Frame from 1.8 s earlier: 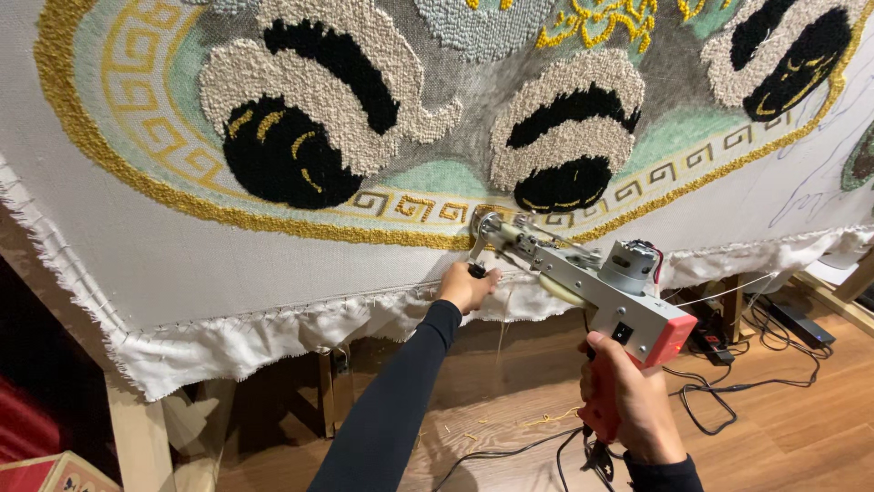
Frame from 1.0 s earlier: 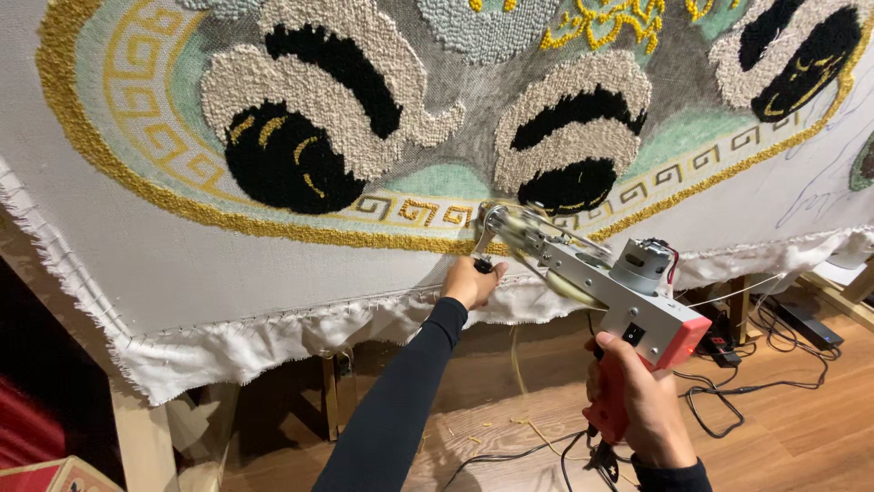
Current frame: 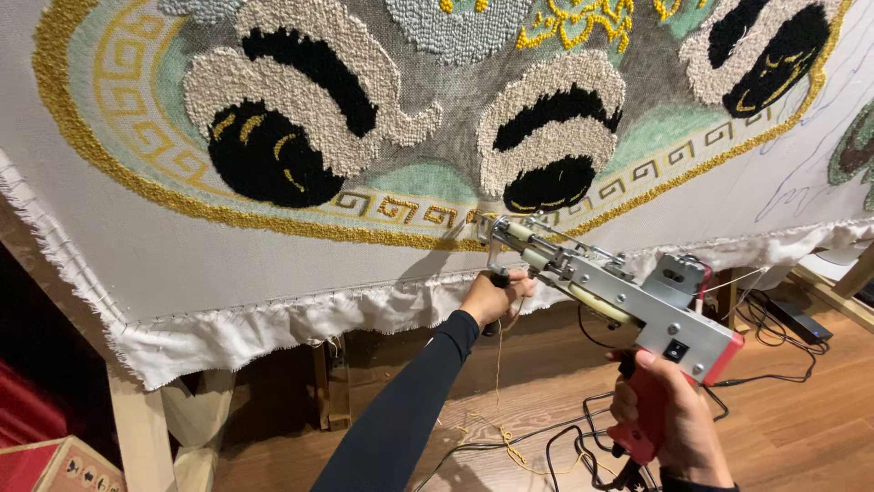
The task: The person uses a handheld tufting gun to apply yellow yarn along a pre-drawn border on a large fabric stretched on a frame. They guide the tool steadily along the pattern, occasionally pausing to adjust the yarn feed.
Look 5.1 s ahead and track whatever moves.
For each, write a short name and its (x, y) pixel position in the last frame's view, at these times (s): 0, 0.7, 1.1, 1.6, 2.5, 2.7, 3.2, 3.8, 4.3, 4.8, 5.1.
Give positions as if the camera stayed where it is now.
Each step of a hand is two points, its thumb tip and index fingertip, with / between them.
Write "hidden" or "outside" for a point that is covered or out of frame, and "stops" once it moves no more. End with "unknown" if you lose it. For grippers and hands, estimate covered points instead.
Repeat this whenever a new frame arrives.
silver tufting gun with red handle: (631, 303) (611, 298) (594, 293) (581, 291) (585, 288) (592, 287) (647, 301) (664, 305) (671, 309) (656, 313) (654, 312)
strand of yellow yarn: (498, 362) (495, 361) (497, 361) (494, 361) (518, 351) (515, 353) (511, 357) (529, 358) (558, 357) (533, 359) (523, 362)
left hand: (533, 284)/(530, 284) (517, 287)/(514, 293) (503, 281)/(495, 288) (489, 275)/(477, 286) (493, 264)/(477, 279) (498, 265)/(492, 268) (544, 279)/(541, 286) (501, 279)/(483, 240) (466, 223)/(458, 222) (460, 246)/(451, 247) (473, 247)/(456, 252)
right hand: (645, 356)/(612, 358) (621, 344)/(590, 350) (592, 337)/(578, 344) (574, 331)/(564, 344) (578, 330)/(568, 341) (589, 335)/(573, 338) (660, 353)/(625, 354) (681, 369)/(636, 363) (686, 371)/(643, 367) (671, 369)/(630, 367) (671, 370)/(635, 370)

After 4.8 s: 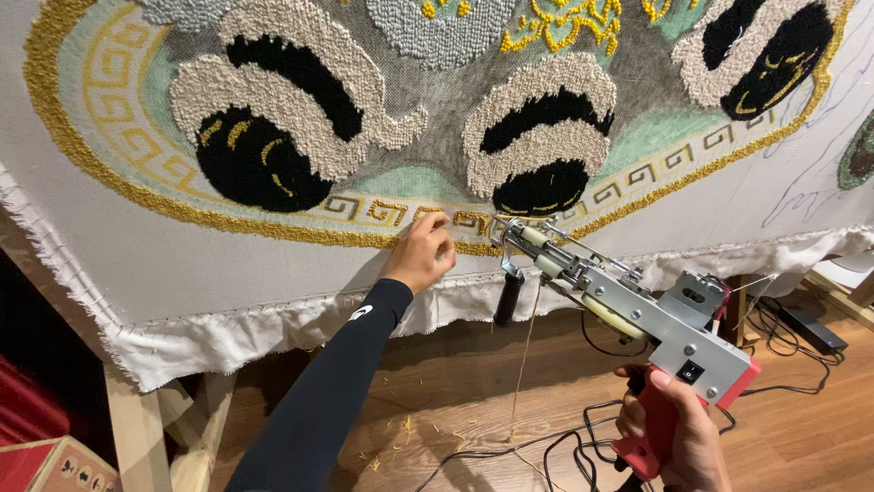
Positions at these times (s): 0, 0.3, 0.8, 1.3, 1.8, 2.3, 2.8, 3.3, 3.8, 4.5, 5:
silver tufting gun with red handle: (646, 317) (645, 316) (656, 302) (650, 297) (645, 291) (640, 288) (642, 293) (635, 289) (610, 284) (593, 277) (594, 280)
strand of yellow yarn: (523, 364) (513, 366) (523, 368) (518, 372) (514, 369) (515, 369) (516, 370) (512, 369) (507, 367) (509, 358) (549, 352)
left hand: (453, 250)/(444, 251) (465, 251)/(449, 256) (535, 302)/(536, 297) (532, 311)/(538, 313) (533, 313)/(532, 316) (533, 305)/(522, 314) (531, 305)/(526, 315) (529, 301)/(522, 311) (516, 293)/(509, 302) (486, 278)/(473, 278) (484, 276)/(469, 278)
right hand: (660, 375)/(621, 373) (661, 375)/(626, 375) (675, 353)/(636, 354) (667, 344)/(661, 356) (658, 339)/(636, 342) (649, 332)/(630, 337) (653, 339)/(639, 344) (646, 336)/(633, 343) (620, 330)/(632, 316) (654, 320)/(641, 259) (652, 323)/(644, 260)

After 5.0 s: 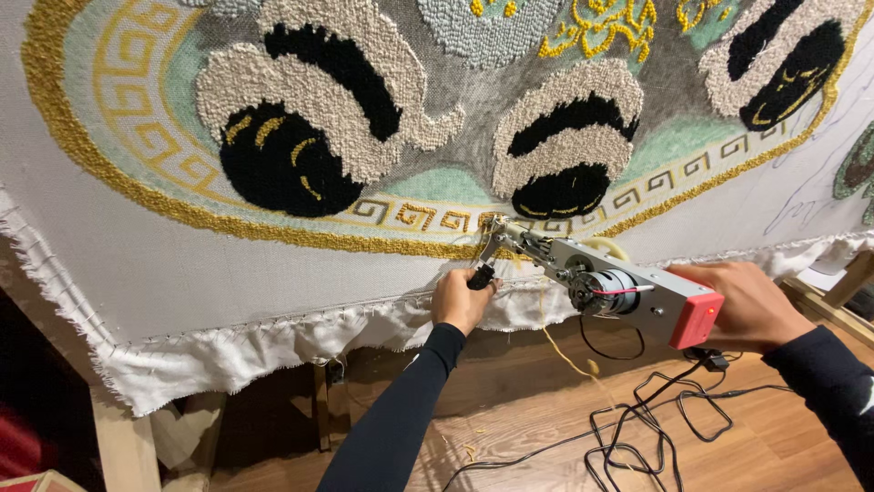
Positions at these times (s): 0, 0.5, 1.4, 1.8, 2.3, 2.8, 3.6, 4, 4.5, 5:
silver tufting gun with red handle: (612, 286) (608, 285) (602, 280) (605, 283) (632, 281) (663, 280) (638, 269) (608, 262) (594, 263) (596, 262)
strand of yellow yarn: (567, 358) (498, 371) (536, 362) (535, 364) (530, 367) (537, 372) (526, 367) (521, 364) (522, 348) (574, 350)
left hand: (498, 282)/(481, 284) (494, 284)/(481, 285) (496, 282)/(477, 288) (493, 283)/(474, 287) (529, 292)/(521, 293) (558, 289)/(553, 303) (533, 286)/(530, 297) (494, 273)/(508, 278) (481, 275)/(497, 270) (499, 277)/(506, 277)
right hand: (672, 328)/(661, 266) (667, 318)/(657, 263) (665, 314)/(654, 259) (660, 323)/(650, 266) (685, 334)/(683, 287) (707, 339)/(713, 312) (678, 321)/(695, 299) (656, 309)/(663, 260) (663, 296)/(658, 249) (667, 301)/(660, 249)

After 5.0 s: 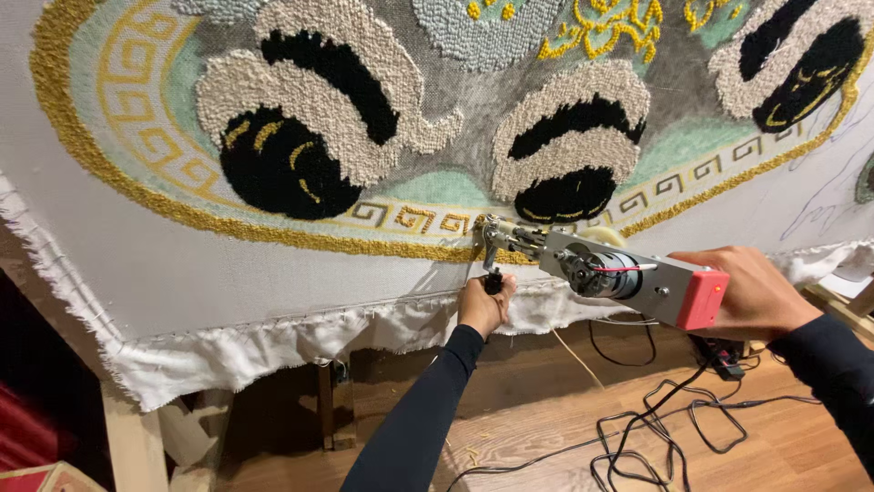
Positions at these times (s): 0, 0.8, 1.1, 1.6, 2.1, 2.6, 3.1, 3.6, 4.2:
silver tufting gun with red handle: (602, 272) (634, 277) (677, 281) (673, 287) (660, 290) (683, 294) (684, 321) (682, 319) (676, 315)
strand of yellow yarn: (579, 361) (606, 373) (611, 377) (601, 379) (600, 382) (606, 374) (601, 375) (599, 372) (591, 374)
left hand: (505, 285)/(511, 285) (536, 292)/(521, 273) (567, 297)/(567, 299) (569, 305)/(567, 307) (561, 310)/(556, 315) (493, 251)/(484, 240) (492, 254)/(489, 254) (473, 238)/(485, 210) (474, 246)/(485, 218)
right hand: (674, 314)/(667, 261) (673, 330)/(683, 297) (717, 343)/(719, 301) (715, 352)/(721, 316) (703, 352)/(708, 309) (727, 358)/(735, 331) (703, 374)/(691, 356) (707, 381)/(697, 372) (698, 372)/(694, 377)

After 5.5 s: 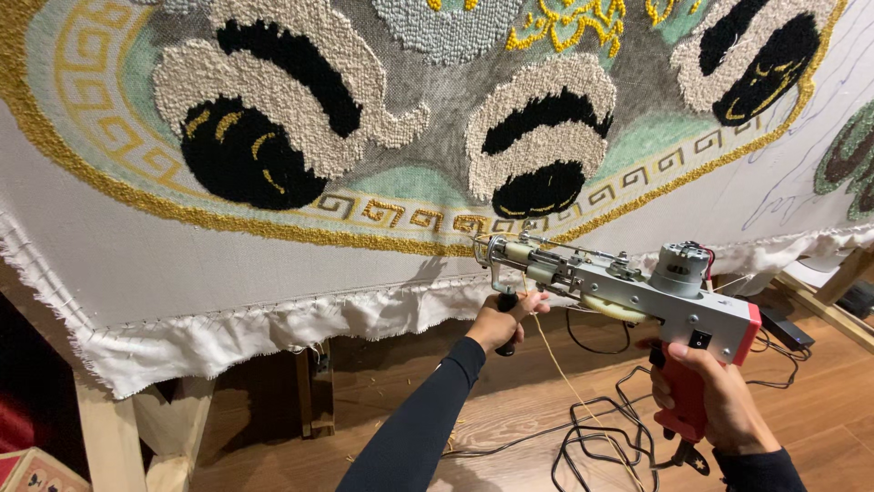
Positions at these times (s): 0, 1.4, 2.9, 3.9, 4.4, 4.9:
silver tufting gun with red handle: (649, 301) (639, 290) (573, 301) (641, 305) stops
left hand: (536, 295)/(543, 303) (533, 294)/(530, 302) (476, 277)/(455, 282) (547, 285)/(542, 291) (543, 292)/(546, 295) (540, 296)/(528, 280)
right hand: (676, 347)/(652, 356) (660, 333)/(634, 339) (565, 342)/(560, 356) (654, 356)/(628, 359) (664, 361)/(631, 364) (655, 358)/(629, 367)

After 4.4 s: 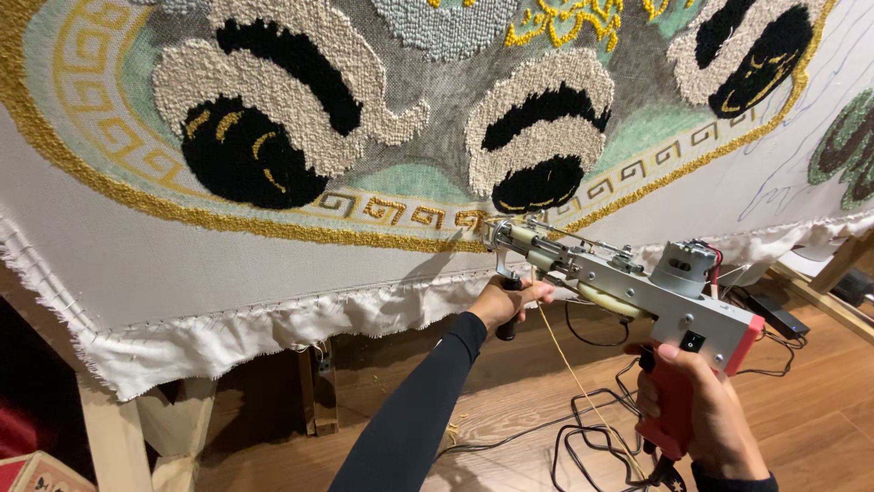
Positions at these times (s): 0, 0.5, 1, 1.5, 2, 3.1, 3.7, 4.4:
silver tufting gun with red handle: (647, 301) (641, 302) (639, 298) (631, 293) (605, 285) (588, 290) (628, 294) (649, 309)
strand of yellow yarn: (575, 377) (585, 376) (579, 382) (573, 384) (576, 352) hidden (609, 322) (600, 372)
left hand: (546, 286)/(548, 289) (543, 290)/(530, 275) (546, 288)/(544, 298) (538, 297)/(534, 302) (520, 281)/(517, 291) (493, 269)/(477, 283) (532, 280)/(528, 279) (557, 302)/(557, 306)
right hand: (668, 351)/(635, 355) (658, 349)/(633, 358) (656, 347)/(638, 357) (646, 339)/(622, 348) (613, 332)/(610, 343) (584, 331)/(578, 343) (640, 341)/(615, 345) (679, 358)/(670, 369)

